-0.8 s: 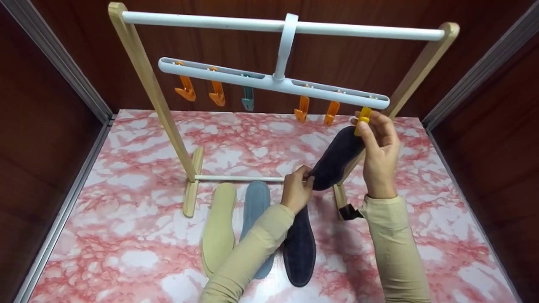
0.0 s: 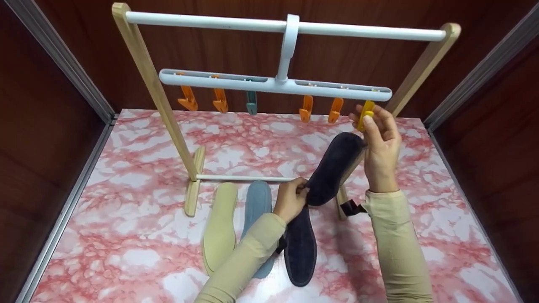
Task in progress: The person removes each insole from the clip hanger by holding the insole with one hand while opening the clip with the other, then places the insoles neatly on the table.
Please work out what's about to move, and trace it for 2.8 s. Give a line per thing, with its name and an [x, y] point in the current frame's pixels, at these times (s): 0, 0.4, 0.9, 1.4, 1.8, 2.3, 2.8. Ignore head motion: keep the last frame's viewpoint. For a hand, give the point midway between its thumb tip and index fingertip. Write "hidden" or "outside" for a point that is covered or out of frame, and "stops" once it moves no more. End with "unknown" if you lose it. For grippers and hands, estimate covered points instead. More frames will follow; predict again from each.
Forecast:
dark navy insole: [334, 168] [325, 173] [311, 178] [303, 185] [300, 198] [302, 215] [302, 231]
left hand: [313, 184] [306, 189] [294, 197] [293, 206] [293, 216] [295, 229] [295, 241]
right hand: [372, 109] [372, 108] [369, 110] [374, 112] [374, 114] [368, 116] [363, 120]

